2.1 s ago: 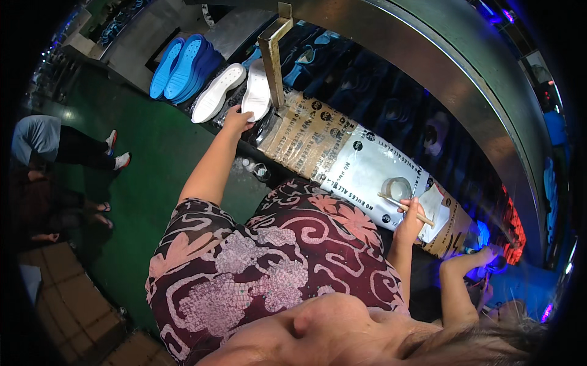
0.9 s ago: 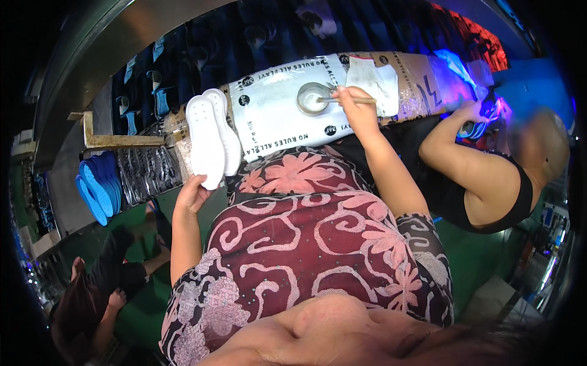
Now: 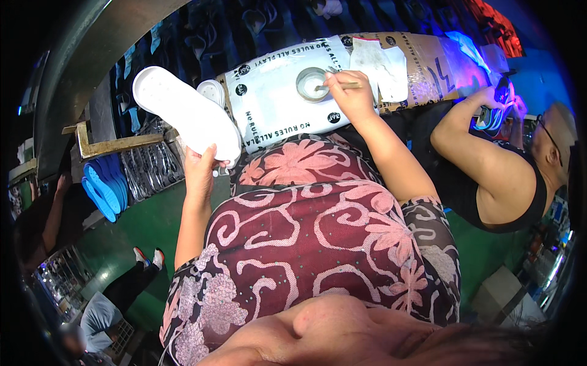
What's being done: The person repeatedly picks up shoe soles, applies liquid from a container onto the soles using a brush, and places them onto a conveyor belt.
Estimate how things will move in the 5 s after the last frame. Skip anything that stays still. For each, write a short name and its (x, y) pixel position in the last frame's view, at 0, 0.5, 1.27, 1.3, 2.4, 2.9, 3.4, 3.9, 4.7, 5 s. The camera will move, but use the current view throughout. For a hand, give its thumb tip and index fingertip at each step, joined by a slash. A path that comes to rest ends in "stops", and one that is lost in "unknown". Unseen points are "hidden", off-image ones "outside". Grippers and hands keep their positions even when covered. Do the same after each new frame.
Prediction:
wooden-handled brush: (339, 86) (365, 85) (313, 120) (313, 120) (315, 113) (311, 115) (311, 115) (322, 116) (318, 111) (331, 108)
white shoe sole: (188, 114) (196, 64) (205, 62) (205, 62) (203, 68) (196, 77) (191, 86) (188, 99) (177, 90) (191, 66)
left hand: (212, 143)/(208, 133) (236, 109)/(228, 96) (254, 104)/(240, 87) (254, 104)/(240, 87) (254, 107)/(241, 89) (256, 107)/(242, 91) (254, 109)/(246, 95) (251, 107)/(244, 93) (250, 103)/(241, 88) (250, 100)/(235, 83)
right hand: (330, 75)/(331, 81) (373, 69)/(354, 76) (299, 110)/(303, 113) (299, 110)/(302, 113) (301, 99)/(301, 107) (296, 100)/(297, 111) (293, 102)/(299, 108) (305, 103)/(308, 109) (305, 95)/(306, 104) (317, 91)/(314, 101)

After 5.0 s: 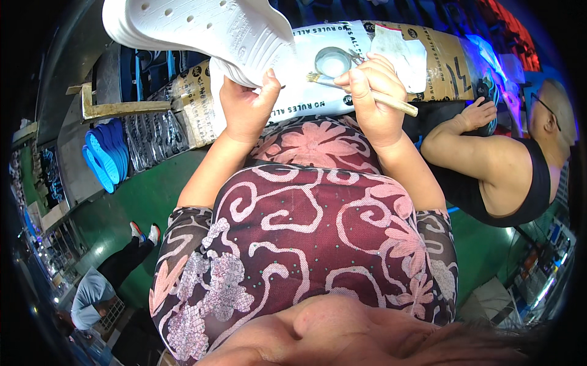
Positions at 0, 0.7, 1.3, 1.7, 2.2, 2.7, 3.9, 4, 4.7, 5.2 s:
wooden-handled brush: (362, 93) (366, 99) (392, 104) (387, 99) (369, 91) (369, 91) (349, 103) (343, 102) (352, 102) (359, 99)
white shoe sole: (211, 29) (235, 17) outside hidden hidden hidden hidden hidden hidden hidden
white shoe sole: (217, 93) (217, 93) (217, 93) (217, 93) (223, 94) (206, 49) (197, 52) (191, 51) (188, 52) (192, 47)
left hand: (273, 72)/(257, 52) (272, 70)/(260, 48) outside outside (220, 117)/(213, 111) (246, 91)/(231, 71) (267, 92)/(249, 67) (268, 90)/(250, 64) (266, 87)/(245, 63) (263, 85)/(241, 60)
right hand: (351, 72)/(344, 83) (350, 80)/(352, 91) (386, 85)/(377, 96) (390, 81)/(375, 90) (370, 73)/(356, 84) (368, 71)/(352, 83) (339, 85)/(329, 96) (333, 84)/(327, 96) (343, 82)/(332, 94) (351, 81)/(340, 90)

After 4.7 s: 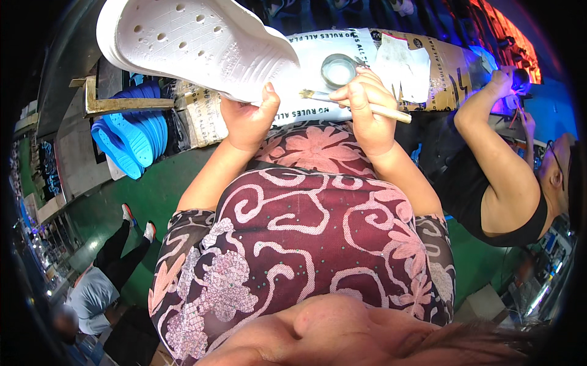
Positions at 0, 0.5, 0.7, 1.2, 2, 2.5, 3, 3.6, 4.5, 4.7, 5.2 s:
wooden-handled brush: (356, 104) (363, 102) (353, 103) (347, 109) (324, 117) (322, 116) (318, 116) (324, 116) (311, 110) (317, 115) (380, 115)
white shoe sole: (200, 46) (204, 42) (203, 43) (200, 46) (208, 46) (213, 43) (211, 43) (202, 43) (201, 45) (196, 46) (171, 66)
right hand: (348, 85)/(337, 96) (356, 83)/(345, 93) (346, 86)/(339, 95) (335, 95)/(334, 103) (303, 102)/(303, 92) (300, 100)/(303, 92) (304, 100)/(305, 94) (306, 97)/(312, 91) (302, 93)/(305, 88) (304, 98)/(309, 91) (372, 102)/(343, 74)

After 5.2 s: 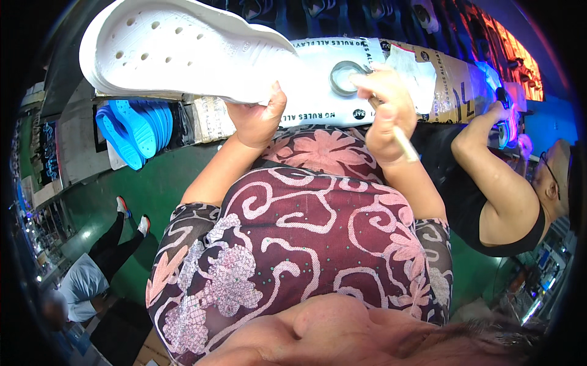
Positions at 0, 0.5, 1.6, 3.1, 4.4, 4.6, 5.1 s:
wooden-handled brush: (390, 124) (363, 106) (390, 110) (160, 116) hidden hidden hidden
white shoe sole: (191, 57) (203, 68) hidden hidden hidden hidden hidden
stack of blue shoe soles: (119, 141) (119, 141) (119, 141) (134, 151) (178, 185) (180, 179) (197, 139)
stack of blue shoe soles: (145, 127) (145, 127) (145, 127) (137, 114) (178, 141) (193, 126) (214, 94)
blue shoe sole: hidden hidden hidden (162, 139) (211, 140) (232, 130) (240, 103)
blue shoe sole: hidden hidden hidden (136, 152) (177, 187) (180, 180) (197, 143)
left hand: (280, 84)/(253, 60) (285, 93)/(268, 69) unknown
right hand: (384, 111)/(357, 82) (356, 93)/(349, 97) (394, 95)/(385, 92) (144, 134)/(165, 102) (199, 141)/(202, 119) (220, 129)/(225, 107) (232, 99)/(249, 78)

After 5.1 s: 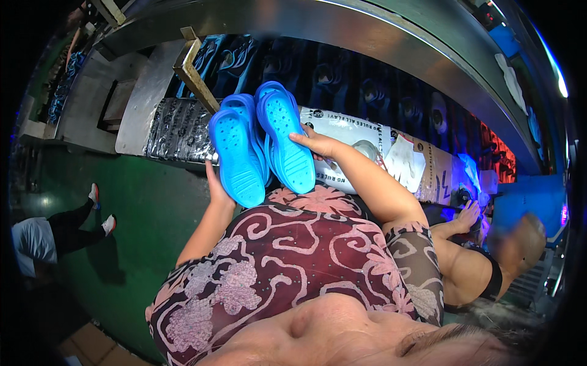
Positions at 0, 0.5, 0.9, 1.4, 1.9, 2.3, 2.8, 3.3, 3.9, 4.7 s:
wooden-handled brush: hidden hidden hidden (351, 116) (390, 169) (373, 159) (379, 162) (378, 163) (377, 168) (361, 166)
stack of blue shoe soles: (238, 154) (232, 114) (228, 112) (219, 111) stops
stack of blue shoe soles: (278, 124) (267, 123) (268, 97) (291, 114) stops
blue shoe sole: (287, 141) (277, 125) (275, 134) (277, 138) (258, 123) (285, 130) (287, 119) (291, 103) (308, 101) (312, 106)
blue shoe sole: (237, 157) (232, 112) (226, 112) (213, 113) stops
left hand: (208, 162)/(231, 151) (233, 129)/(228, 124) (212, 150)/(205, 144) (282, 176)/(281, 177) (280, 159)/(277, 152) (288, 160)/(285, 151) (292, 152)/(288, 144) (300, 140)/(294, 130) (312, 140)/(307, 121) (311, 149)/(310, 133)
right hand: (291, 134)/(298, 125) (281, 117)/(285, 117) (279, 127)/(298, 112) (336, 119)/(332, 120) (394, 161)/(383, 164) (365, 156)/(365, 155) (375, 156)/(371, 154) (373, 155)/(370, 159) (379, 158)/(367, 161) (356, 154)/(350, 160)

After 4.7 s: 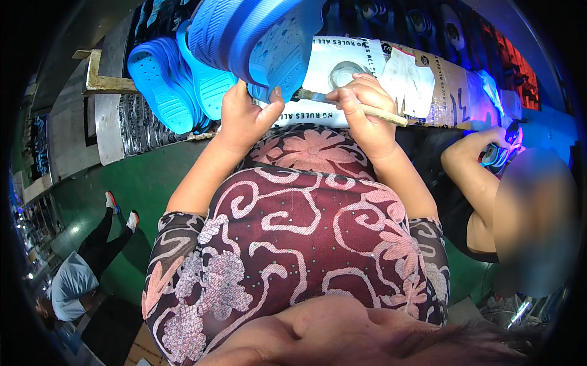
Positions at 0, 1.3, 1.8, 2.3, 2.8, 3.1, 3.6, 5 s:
wooden-handled brush: (353, 106) (355, 111) (345, 106) (397, 112) (395, 98) (372, 93) (363, 98) (330, 108)
blue shoe sole: (261, 38) (286, 58) (279, 47) (345, 11) hidden hidden hidden hidden
blue shoe sole: (160, 90) (160, 90) (160, 90) (160, 90) (160, 90) (140, 99) (144, 104) (215, 45)
left hand: (278, 94)/(269, 74) (288, 98)/(284, 76) (281, 98)/(276, 77) (297, 82)/(318, 29) outside (140, 120)/(123, 116) (135, 133)/(141, 123) (245, 99)/(224, 74)
right hand: (342, 90)/(336, 98) (323, 95)/(328, 101) (328, 94)/(334, 99) (392, 101)/(380, 95) (397, 96)/(391, 88) (373, 94)/(363, 84) (370, 88)/(355, 89) (314, 97)/(314, 100)

